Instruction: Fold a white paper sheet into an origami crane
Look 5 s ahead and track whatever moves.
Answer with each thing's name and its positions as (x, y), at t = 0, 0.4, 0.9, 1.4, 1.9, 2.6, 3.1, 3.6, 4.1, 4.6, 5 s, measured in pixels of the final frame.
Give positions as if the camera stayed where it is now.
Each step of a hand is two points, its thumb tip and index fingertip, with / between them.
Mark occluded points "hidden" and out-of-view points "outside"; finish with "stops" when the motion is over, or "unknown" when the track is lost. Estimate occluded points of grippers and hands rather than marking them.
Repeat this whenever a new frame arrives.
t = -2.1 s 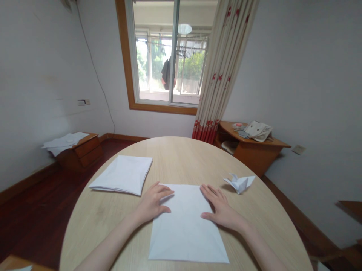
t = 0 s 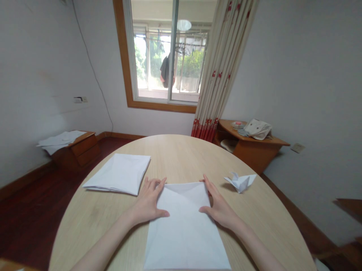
white origami paper sheet: (184, 221) (185, 218) (184, 212) (184, 219) (181, 217) (181, 212) (181, 212) (181, 212) (181, 212) (180, 210) (181, 208)
left hand: (167, 214)/(167, 178) (166, 206)/(170, 176) (159, 189)/(172, 175) (175, 205)/(175, 196) (174, 219)/(181, 207) (176, 213)/(181, 199) (177, 214)/(170, 194) (173, 219)/(167, 194) (172, 227)/(169, 193) (154, 194)/(168, 188) (158, 200)/(169, 204)
right hand: (202, 206)/(204, 174) (204, 202)/(207, 173) (208, 193)/(206, 175) (207, 202)/(197, 192) (190, 216)/(183, 205) (186, 213)/(179, 197) (186, 216)/(189, 194) (195, 222)/(194, 195) (196, 221)/(195, 196) (198, 218)/(197, 194) (199, 215)/(199, 192)

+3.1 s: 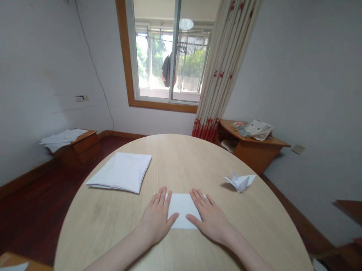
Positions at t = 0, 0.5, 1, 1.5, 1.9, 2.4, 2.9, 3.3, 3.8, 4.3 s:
white origami paper sheet: (182, 210) (182, 210) (181, 210) (180, 208) (182, 206) (182, 205) (184, 195) (184, 194) (185, 202) (187, 206)
left hand: (177, 212)/(171, 192) (174, 216)/(168, 193) (172, 224)/(170, 192) (155, 192)/(169, 187) (160, 198)/(170, 202) (158, 193)/(166, 197) (157, 187)/(164, 188) (164, 190)/(163, 171) (169, 197)/(167, 185) (175, 202)/(167, 197)
right hand: (187, 214)/(189, 193) (195, 220)/(195, 194) (196, 219)/(195, 195) (198, 216)/(198, 193) (199, 213)/(199, 191) (199, 213)/(197, 190) (203, 204)/(195, 193) (206, 196)/(204, 195) (205, 199)/(203, 200) (203, 202)/(201, 198)

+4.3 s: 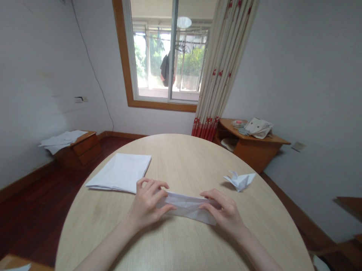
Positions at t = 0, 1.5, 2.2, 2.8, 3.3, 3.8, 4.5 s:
left hand: (174, 203)/(166, 198) (178, 217)/(175, 195) (157, 198)/(163, 200) (164, 198)/(170, 194) (169, 203)/(172, 198) (159, 203)/(176, 197) (165, 194)/(176, 178)
right hand: (202, 202)/(201, 199) (203, 203)/(198, 197) (210, 197)/(207, 202) (208, 196)/(204, 202) (207, 198)/(202, 203) (207, 198)/(200, 204) (206, 199)/(196, 190)

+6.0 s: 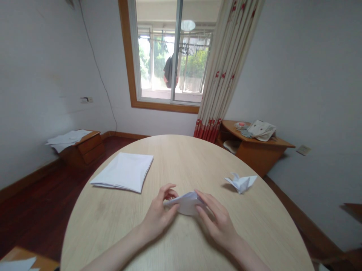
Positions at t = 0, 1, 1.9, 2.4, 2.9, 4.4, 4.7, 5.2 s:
white origami paper sheet: (187, 203) (186, 199) (182, 209) (182, 206) (182, 207) (180, 202) stops
left hand: (176, 203)/(175, 187) (175, 187)/(171, 188) (181, 185)/(178, 187) (181, 186)/(179, 191) (178, 186)/(178, 190) (180, 201)/(183, 189) (177, 192)/(181, 188) (182, 219)/(182, 182)
right hand: (200, 207)/(194, 191) (188, 209)/(188, 193) (185, 196)/(185, 197) (184, 194)/(187, 196) (186, 190)/(187, 200) (185, 204)/(178, 190) (183, 222)/(179, 189) (184, 209)/(179, 191)

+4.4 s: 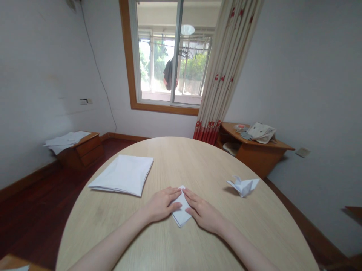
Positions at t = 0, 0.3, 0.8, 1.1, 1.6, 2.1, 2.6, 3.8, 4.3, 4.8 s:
white origami paper sheet: (182, 207) (182, 207) (182, 206) (182, 206) (183, 205) (184, 205) (185, 202) stops
left hand: (181, 205)/(185, 192) (179, 196)/(183, 192) (183, 225)/(183, 186) (182, 223)/(183, 185) (182, 225)/(182, 182) (186, 226)/(184, 190) (185, 227)/(182, 194) (186, 226)/(182, 195) (189, 224)/(181, 193) (185, 221)/(178, 195)
right hand: (187, 209)/(179, 194) (185, 228)/(180, 192) (185, 215)/(180, 195) (186, 212)/(181, 195) (191, 199)/(184, 191) (199, 194)/(193, 192) (196, 194)/(188, 189) (194, 202)/(188, 202) (194, 202)/(192, 203) (196, 203)/(194, 203)

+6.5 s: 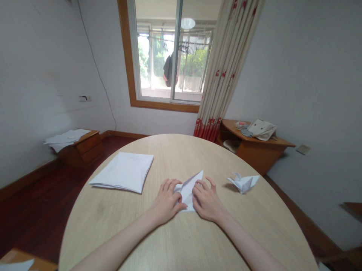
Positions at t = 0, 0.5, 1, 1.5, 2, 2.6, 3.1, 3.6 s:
left hand: (185, 206)/(180, 203) (184, 206)/(182, 201) (183, 205)/(189, 201) (183, 204)/(189, 200) (179, 197)/(185, 197) (170, 192)/(182, 193) (175, 193)/(179, 193) (176, 194)/(183, 190)
right hand: (195, 197)/(193, 197) (192, 198)/(187, 191) (197, 192)/(191, 178) (197, 189)/(195, 172) (195, 190)/(191, 185) (192, 192)/(191, 194) (191, 194)/(188, 194) (192, 195)/(186, 180)

